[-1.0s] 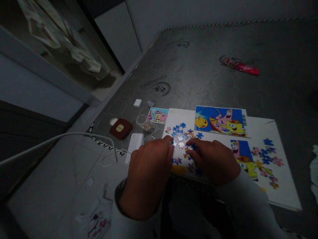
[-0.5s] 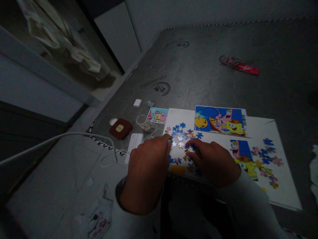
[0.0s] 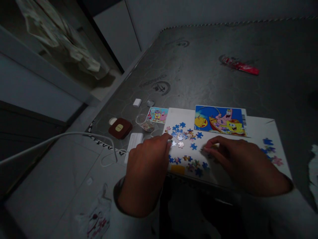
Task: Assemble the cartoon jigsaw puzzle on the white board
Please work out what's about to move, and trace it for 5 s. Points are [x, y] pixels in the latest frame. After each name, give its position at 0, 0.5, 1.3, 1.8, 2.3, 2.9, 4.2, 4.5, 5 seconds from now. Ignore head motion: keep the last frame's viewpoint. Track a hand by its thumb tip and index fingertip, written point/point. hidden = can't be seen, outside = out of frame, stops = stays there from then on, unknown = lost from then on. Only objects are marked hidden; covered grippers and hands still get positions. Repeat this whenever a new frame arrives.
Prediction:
yellow puzzle piece: [203, 149] [207, 148] [212, 145] stops
left hand: [167, 144]/[170, 139] [170, 145]/[172, 140] [168, 158]/[162, 158] [175, 159]/[166, 157] [173, 152]/[163, 154] stops
right hand: [206, 149]/[205, 149] [207, 149]/[206, 150] [213, 165]/[191, 144] [211, 164]/[192, 146] [198, 157]/[194, 157] [195, 159]/[196, 157] [198, 156]/[195, 152] [200, 157]/[196, 155] [202, 156]/[196, 154]

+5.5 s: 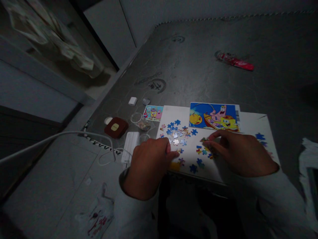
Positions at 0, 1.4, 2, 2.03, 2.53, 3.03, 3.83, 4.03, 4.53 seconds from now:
left hand: [175, 153]/[166, 156] [173, 151]/[164, 154] [188, 156]/[179, 158] [187, 156]/[178, 159] [181, 152]/[172, 158] stops
right hand: [206, 140]/[210, 142] [199, 155]/[205, 156] [250, 153]/[266, 159] [252, 153]/[268, 160] [264, 154]/[276, 160] [257, 167]/[269, 165] [265, 164]/[276, 166] [263, 159]/[261, 155] [250, 160]/[245, 152]

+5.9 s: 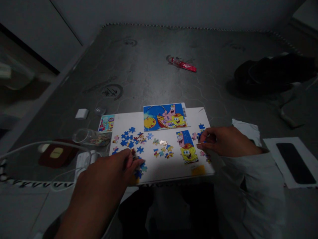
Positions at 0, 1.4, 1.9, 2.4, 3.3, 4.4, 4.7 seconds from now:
right hand: [201, 145]/[204, 144] [210, 153]/[212, 150] [214, 161]/[213, 155] [211, 156]/[208, 147] [208, 153]/[208, 148] [205, 149]/[205, 143] [206, 150]/[204, 145]

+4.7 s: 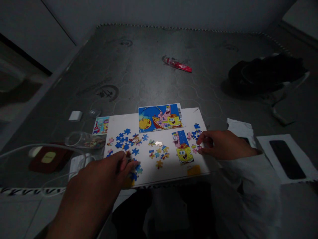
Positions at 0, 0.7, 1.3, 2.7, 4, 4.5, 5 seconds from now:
right hand: [201, 150]/[199, 144] [203, 151]/[201, 145] [202, 151]/[200, 145] [203, 140]/[203, 135] [198, 144]/[193, 132] [206, 139]/[202, 135] [209, 140]/[211, 149]

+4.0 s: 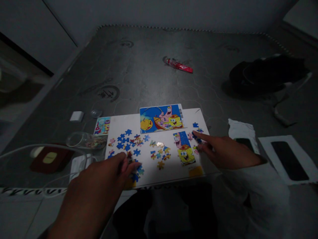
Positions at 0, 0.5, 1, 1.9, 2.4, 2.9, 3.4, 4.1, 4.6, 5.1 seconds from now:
left hand: [131, 164]/[122, 176] [132, 164]/[123, 176] [132, 163]/[124, 177] [133, 162]/[124, 176] [134, 164]/[126, 173] [132, 165]/[124, 171] [140, 163]/[147, 150] [142, 164]/[152, 142] [137, 168]/[153, 146] [135, 174]/[149, 155]
right hand: [199, 145]/[195, 133] [207, 141]/[204, 136] [211, 141]/[213, 150] [199, 140]/[194, 138] [198, 139]/[196, 138] [191, 142]/[194, 143] [186, 145]/[192, 144] [183, 147]/[186, 144] [179, 148]/[179, 144] [178, 149]/[179, 144]

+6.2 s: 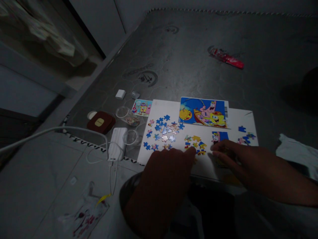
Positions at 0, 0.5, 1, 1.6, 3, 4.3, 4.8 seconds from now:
left hand: [184, 162]/[191, 155] [191, 159]/[195, 157] [187, 158]/[189, 158] [186, 158]/[187, 156] [178, 148]/[179, 145] [185, 148]/[183, 145] [176, 145]/[177, 139]

